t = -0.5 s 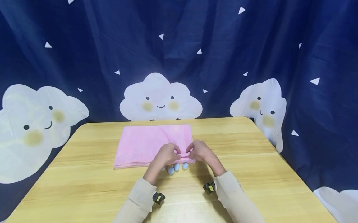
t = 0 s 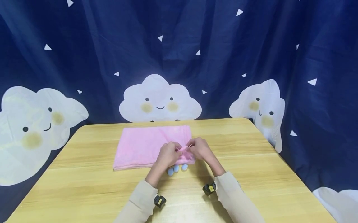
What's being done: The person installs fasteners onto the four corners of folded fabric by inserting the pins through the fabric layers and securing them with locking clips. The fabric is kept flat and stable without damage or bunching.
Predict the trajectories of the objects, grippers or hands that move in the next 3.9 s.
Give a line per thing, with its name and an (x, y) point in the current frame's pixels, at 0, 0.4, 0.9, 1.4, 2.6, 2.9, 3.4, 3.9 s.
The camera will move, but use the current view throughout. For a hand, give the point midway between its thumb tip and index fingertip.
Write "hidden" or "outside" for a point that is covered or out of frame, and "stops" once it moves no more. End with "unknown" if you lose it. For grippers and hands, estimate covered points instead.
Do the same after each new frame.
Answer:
small blue-headed pin: hidden hidden hidden hidden (212, 158) (211, 157) (207, 146) (187, 145)
left hand: (181, 152) (180, 149) (180, 148) (179, 147) stops
right hand: (186, 149) (186, 149) (185, 147) (201, 142) (211, 157) (214, 155) (210, 146) (187, 146)

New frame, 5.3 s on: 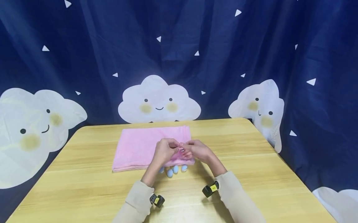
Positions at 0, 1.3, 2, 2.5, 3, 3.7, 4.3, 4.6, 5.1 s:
light blue fastener cap: (184, 168) (184, 168) (184, 168) (185, 168) (184, 161) (177, 141) (179, 141) stops
left hand: (178, 149) (178, 150) (184, 166) (184, 170) (183, 163) (176, 141) (178, 140) stops

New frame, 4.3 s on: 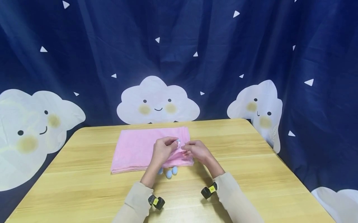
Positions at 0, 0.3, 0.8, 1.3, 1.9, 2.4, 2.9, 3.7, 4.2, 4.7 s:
light blue fastener cap: (178, 142) (179, 141) (180, 143) (181, 144) (182, 145) (181, 144) (180, 145) (164, 134) (161, 136) (161, 136)
left hand: (177, 141) (177, 141) (178, 143) (180, 144) (180, 145) (180, 148) (175, 148) (159, 138) (158, 136) (166, 147)

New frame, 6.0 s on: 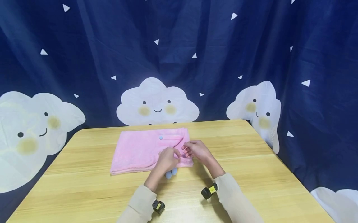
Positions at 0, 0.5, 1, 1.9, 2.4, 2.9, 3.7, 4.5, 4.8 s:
small blue-headed pin: hidden hidden hidden (203, 152) (203, 152) (202, 150) (198, 143) (183, 148) hidden
left hand: (180, 159) (175, 152) (178, 150) (176, 148) stops
right hand: (182, 147) (183, 152) (183, 149) (202, 146) (204, 156) (203, 154) (198, 143) (184, 150) (183, 152)

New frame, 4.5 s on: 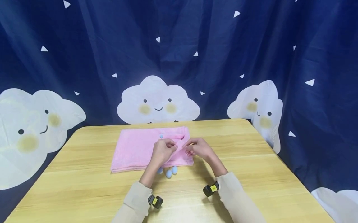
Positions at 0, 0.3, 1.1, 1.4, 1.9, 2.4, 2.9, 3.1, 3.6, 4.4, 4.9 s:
light blue fastener cap: (175, 170) (175, 170) (175, 170) (175, 170) (175, 170) (175, 170) (175, 170) (175, 170) (175, 170) (176, 165) (180, 148)
left hand: (176, 147) (176, 146) (177, 148) (177, 148) (177, 149) (178, 150) (177, 149) (176, 149) (177, 166) (177, 163) (179, 150)

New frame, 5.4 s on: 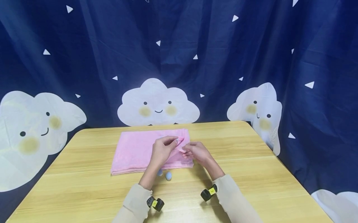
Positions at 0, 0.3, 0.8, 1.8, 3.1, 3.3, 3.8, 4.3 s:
light blue fastener cap: (177, 141) (176, 140) (179, 142) (181, 145) (182, 146) (182, 146) (180, 147) (172, 140)
left hand: (177, 140) (176, 141) (178, 142) (179, 146) (179, 151) (178, 153) (177, 151) (169, 143)

